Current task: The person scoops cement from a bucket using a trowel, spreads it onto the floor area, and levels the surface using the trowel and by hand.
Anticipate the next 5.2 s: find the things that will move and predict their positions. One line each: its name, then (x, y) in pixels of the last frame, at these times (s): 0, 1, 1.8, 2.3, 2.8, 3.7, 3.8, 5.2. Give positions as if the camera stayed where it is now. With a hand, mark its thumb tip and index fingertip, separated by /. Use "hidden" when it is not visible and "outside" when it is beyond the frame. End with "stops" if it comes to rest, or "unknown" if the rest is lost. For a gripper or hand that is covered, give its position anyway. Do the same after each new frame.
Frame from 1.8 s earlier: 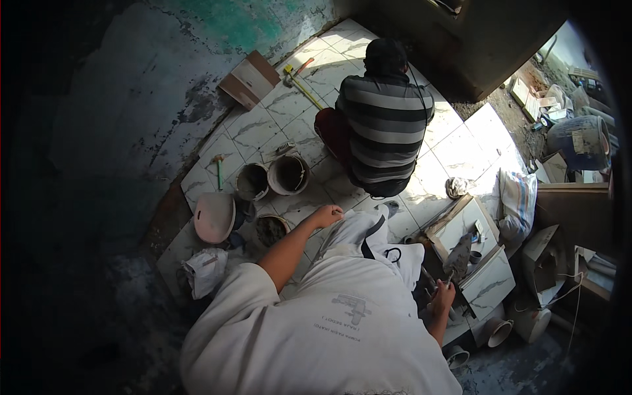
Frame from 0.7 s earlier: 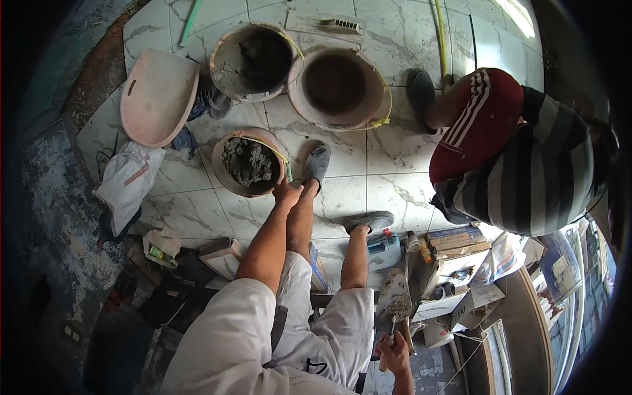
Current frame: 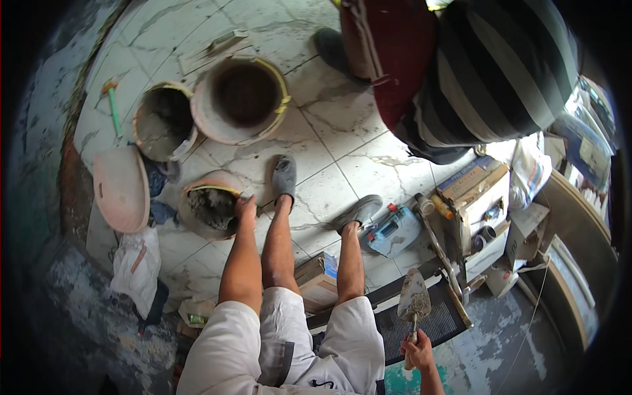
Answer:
orange bucket of cement: (211, 208) (373, 323) hidden hidden (569, 82) (509, 71) (502, 73) (519, 68)
trowel with wooden handle: (414, 302) (459, 323) (564, 302) (592, 205) (594, 133) (532, 69) (525, 65) (519, 86)
left hand: (254, 194)/(247, 195) (368, 357)/(348, 355) (593, 294)/(594, 281) (607, 176)/(602, 165) (560, 98)/(549, 93) (495, 78)/(485, 73) (487, 81)/(475, 75) (507, 69)/(502, 57)
right hand: (402, 343)/(407, 339) (426, 358)/(428, 352) (549, 316)/(547, 315) (585, 223)/(584, 221) (598, 163)/(597, 156) (549, 86)/(544, 78) (541, 80)/(539, 74) (525, 95)/(519, 91)

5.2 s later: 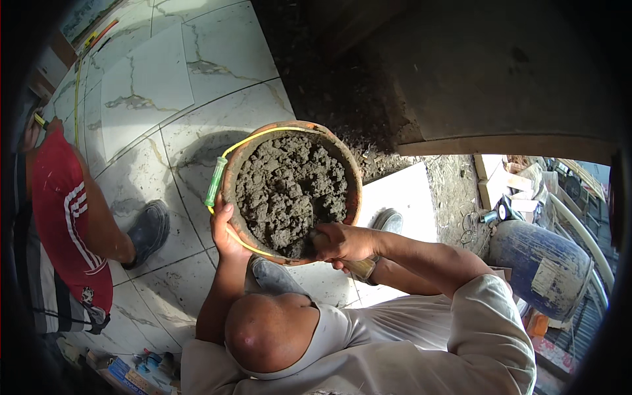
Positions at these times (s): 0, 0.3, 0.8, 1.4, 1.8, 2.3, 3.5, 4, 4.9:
orange bucket of cement: (291, 193) (286, 191) (273, 200) (283, 192) (297, 184) (297, 186) (250, 201) (252, 197) (267, 185)
trowel with wooden handle: (310, 235) (314, 242) (386, 170) (372, 173) (319, 193) (332, 194) (335, 196) (359, 127) (319, 139)
left hand: (225, 206)/(233, 176) (209, 207)/(223, 181) (198, 216)/(208, 191) (216, 213)/(223, 180) (238, 192)/(241, 162) (240, 194)/(246, 160) (180, 237)/(182, 207) (184, 234)/(182, 200) (225, 194)/(217, 163)
right hand: (318, 258)/(314, 245) (331, 264)/(315, 252) (400, 212)/(402, 202) (424, 216)/(416, 197) (353, 224)/(352, 213) (341, 232)/(334, 214) (372, 248)/(359, 234) (365, 167)/(372, 159) (359, 176)/(357, 169)

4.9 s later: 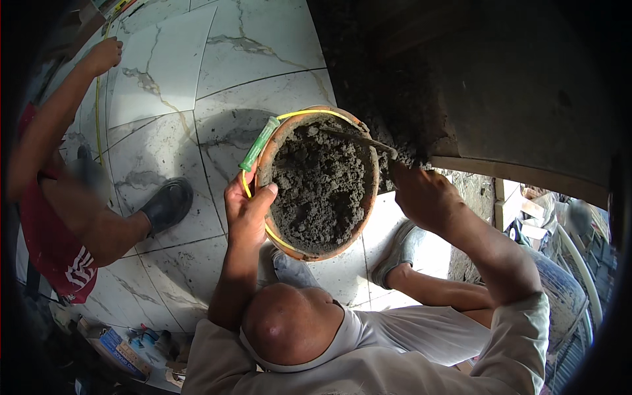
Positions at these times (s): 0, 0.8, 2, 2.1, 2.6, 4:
orange bucket of cement: (317, 184) (324, 187) (300, 181) (299, 181) (321, 180) (318, 187)
trowel with wooden handle: (370, 143) (340, 191) (450, 148) (444, 144) (408, 173) (304, 235)
left hand: (271, 187)/(265, 152) (286, 188)/(284, 159) (222, 189)/(224, 155) (223, 188)/(225, 154) (272, 185)/(268, 150) (259, 190)/(256, 158)
right hand: (404, 187)/(402, 179) (346, 226)/(345, 218) (441, 182)/(444, 179) (441, 174)/(445, 170) (446, 217)/(450, 203) (315, 249)/(318, 249)

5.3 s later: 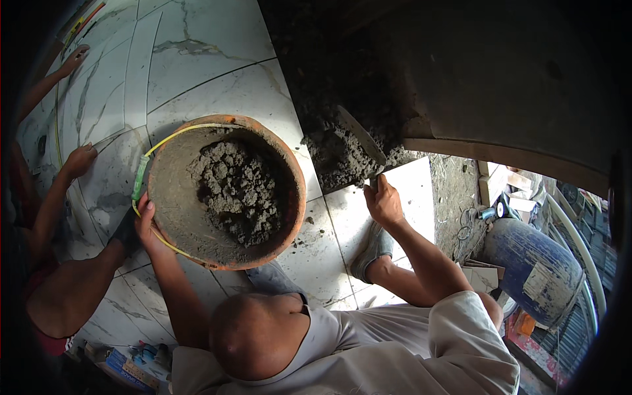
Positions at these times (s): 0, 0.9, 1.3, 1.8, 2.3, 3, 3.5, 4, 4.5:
orange bucket of cement: (226, 193) (222, 195) (223, 193) (225, 193) (225, 194) (223, 192) (232, 189) (254, 186) (282, 186)
trowel with wooden handle: (363, 141) (339, 167) (329, 162) (342, 207) (349, 132) (334, 118) (328, 130) (334, 149) (314, 211)
left hand: (147, 205)/(151, 184) (148, 235)/(157, 215) (150, 231)/(159, 214) (156, 232)/(163, 219) (145, 239)/(160, 212) (161, 225)/(164, 207) (164, 220)/(166, 204) (214, 215)/(200, 185) (246, 212)/(235, 172)
right hand: (369, 188)/(378, 182) (337, 206)/(346, 206) (332, 197)/(340, 197) (366, 225)/(372, 217) (343, 160)/(351, 160) (327, 148)/(338, 150) (321, 159)/(332, 160) (388, 181)/(388, 164) (329, 243)/(329, 237)

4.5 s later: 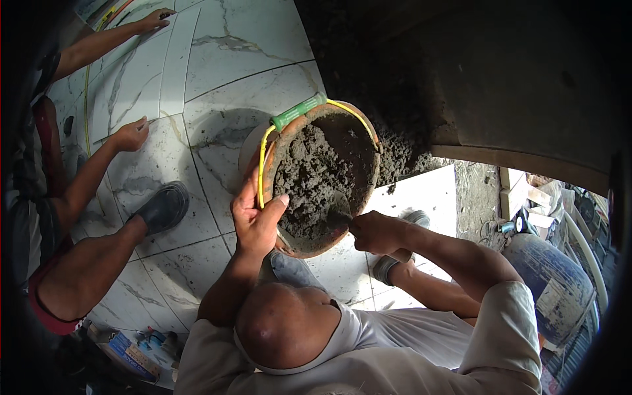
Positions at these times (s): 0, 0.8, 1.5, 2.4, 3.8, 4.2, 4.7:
orange bucket of cement: (316, 178) (272, 175) (256, 182) stops
trowel with wooden handle: (340, 209) (302, 220) (363, 101) (335, 105) (348, 86) (357, 84) (352, 111)
left hand: (279, 201)/(272, 162) (207, 198)/(197, 172) (198, 209)/(192, 189) stops
right hand: (353, 241)/(353, 236) (325, 259)/(327, 256) (356, 126)/(364, 127) (338, 131)/(346, 131) (349, 111)/(353, 114) (348, 116)/(352, 121) (353, 141)/(364, 147)

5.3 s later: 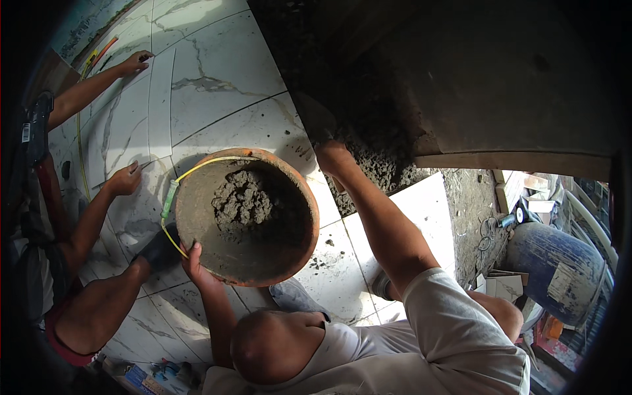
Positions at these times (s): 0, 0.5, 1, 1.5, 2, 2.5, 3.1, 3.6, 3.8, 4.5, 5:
orange bucket of cement: (247, 217) (240, 221) (238, 222) (260, 209) (242, 220) (253, 215) (244, 217) (280, 219) (282, 225) (255, 209) (258, 207)
trowel with wooden handle: (317, 120) (338, 182) (354, 161) (365, 117) (334, 99) (321, 106) (331, 71) (337, 173) (337, 204) (293, 242) (363, 113)
left hand: (194, 247)/(187, 229) (190, 250)/(183, 233) (186, 250)/(182, 234) (183, 253)/(177, 237) (191, 250)/(184, 232) (192, 251)/(186, 233) (201, 250)/(191, 229) (278, 235)/(267, 194) (280, 243)/(277, 203) (200, 238)/(187, 212) (205, 238)/(191, 212)
right hand: (319, 155)/(326, 156) (338, 211)/(345, 218) (346, 197)/(354, 204) (334, 152)/(341, 157) (327, 128)/(335, 135) (313, 131)/(320, 132) (344, 122)/(357, 119) (388, 192)/(392, 189) (373, 224)/(380, 224) (325, 272)/(321, 267) (359, 139)/(366, 139)

